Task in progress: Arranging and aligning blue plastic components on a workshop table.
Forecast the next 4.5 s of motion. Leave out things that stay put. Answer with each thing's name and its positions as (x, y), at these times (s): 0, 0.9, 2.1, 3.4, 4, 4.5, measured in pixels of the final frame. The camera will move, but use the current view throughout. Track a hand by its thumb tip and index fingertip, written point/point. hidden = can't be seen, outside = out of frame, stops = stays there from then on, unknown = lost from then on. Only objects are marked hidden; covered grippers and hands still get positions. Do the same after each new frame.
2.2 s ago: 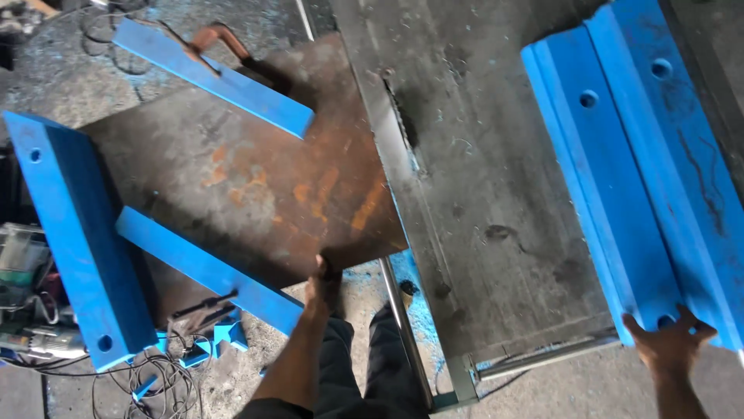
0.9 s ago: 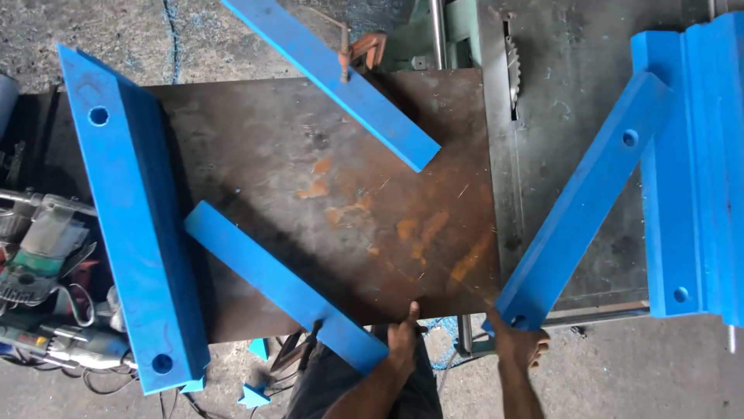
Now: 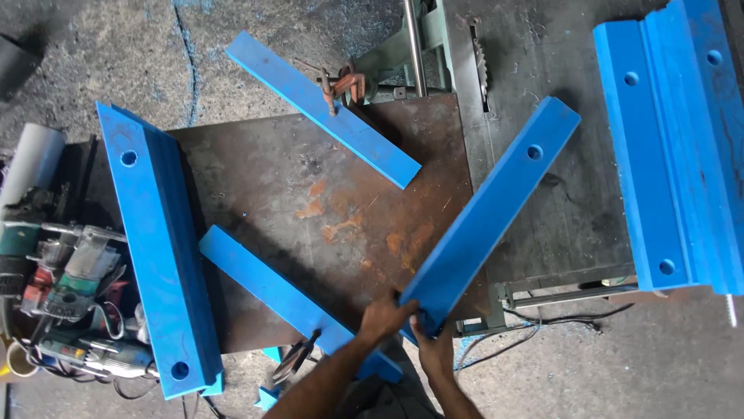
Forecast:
long blue plastic bar with two holes: (488, 221) (452, 208) (437, 206) (440, 199) stops
left hand: (409, 301)/(398, 297) (362, 302)/(349, 284) (353, 306)/(340, 296) stops
right hand: (410, 319)/(436, 320) (368, 303)/(392, 309) (425, 234)/(444, 240) (416, 240)/(441, 240) (417, 238)/(440, 238) (449, 203)/(461, 212)

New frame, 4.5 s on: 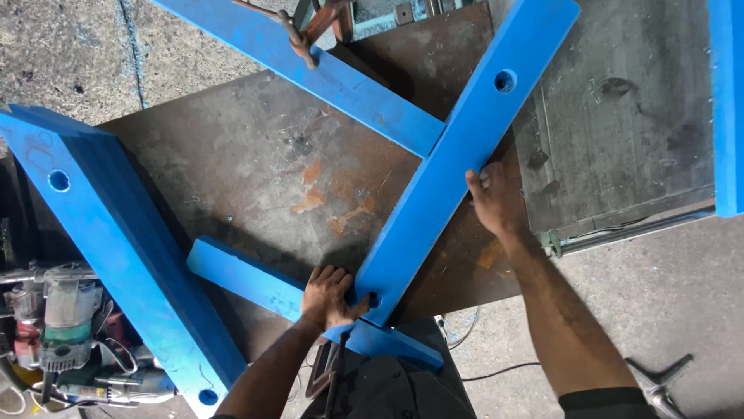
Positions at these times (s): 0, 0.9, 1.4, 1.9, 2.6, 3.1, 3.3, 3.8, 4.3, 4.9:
long blue plastic bar with two holes: (456, 163) (464, 160) (461, 160) (460, 152) (452, 159) (456, 156) (447, 155) (448, 164) (446, 168) (438, 172)
left hand: (366, 303)/(349, 291) (362, 303)/(347, 285) (339, 340)/(375, 296) (338, 340)/(380, 295) (336, 353)/(361, 314) (334, 357)/(356, 325) (332, 358)/(349, 322) (332, 350)/(348, 330) (343, 323)/(355, 317) (338, 320)/(353, 312)
right hand: (468, 174)/(482, 180) (473, 179)/(490, 167) (477, 168)/(490, 157) (479, 161)/(488, 156) (457, 150)/(481, 130) (425, 163)/(431, 127) (424, 163)/(430, 127) (425, 168)/(426, 133) (415, 180)/(409, 140) (414, 176)/(408, 139)

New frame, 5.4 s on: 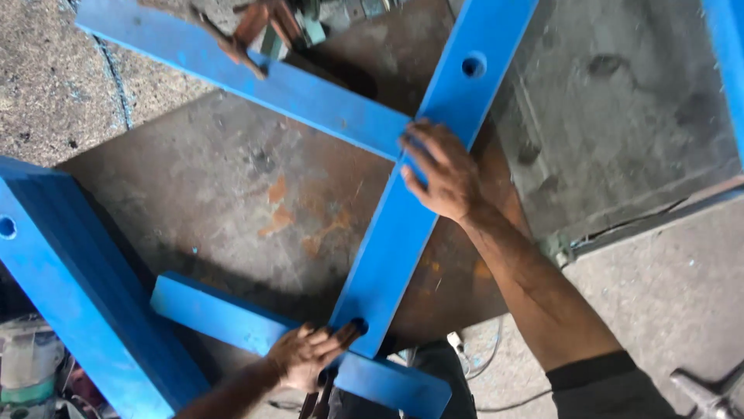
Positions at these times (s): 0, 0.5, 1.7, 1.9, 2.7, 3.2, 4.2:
long blue plastic bar with two holes: (428, 169) (425, 176) (428, 164) (432, 166) (431, 156) stops
left hand: (322, 387)/(351, 337) (346, 355)/(375, 303) (348, 370)/(365, 312) (348, 362)/(368, 307) stops
right hand: (404, 173)/(402, 145) (512, 370)/(516, 372) (448, 216)/(447, 204) (442, 223)/(443, 211) (437, 222)/(440, 208) (432, 229)/(438, 209) (456, 164)/(465, 140)

